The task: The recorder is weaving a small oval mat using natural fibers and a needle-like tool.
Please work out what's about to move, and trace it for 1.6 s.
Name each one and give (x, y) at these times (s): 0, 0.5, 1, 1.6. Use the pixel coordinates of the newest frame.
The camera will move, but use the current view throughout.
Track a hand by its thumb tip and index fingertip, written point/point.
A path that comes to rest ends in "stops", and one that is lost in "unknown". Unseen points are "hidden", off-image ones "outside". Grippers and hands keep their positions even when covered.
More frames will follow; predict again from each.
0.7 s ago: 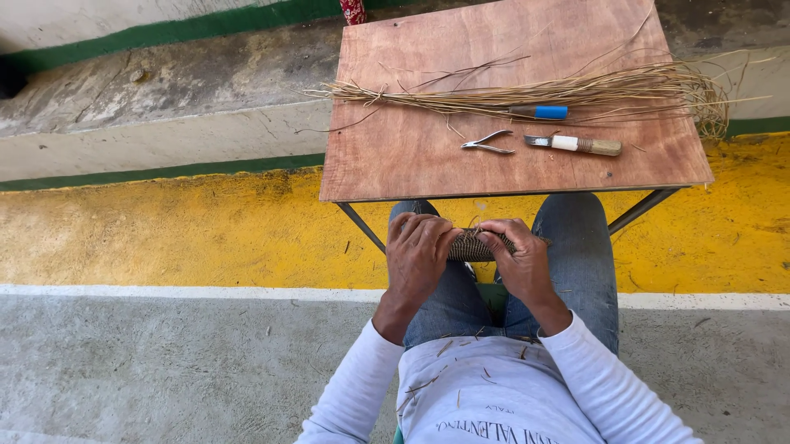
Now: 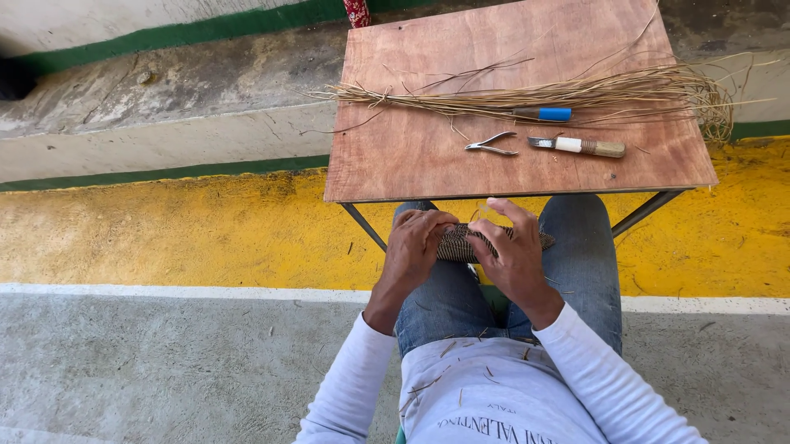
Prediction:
small oval woven mat: (468, 243) (471, 244) (494, 244) (469, 248)
left hand: (443, 228)/(452, 220) (455, 231)/(454, 225) (462, 236)/(457, 233) (450, 238)/(453, 233)
right hand: (468, 238)/(474, 222) (466, 239)/(470, 231) (463, 269)/(464, 262) (477, 249)/(482, 240)

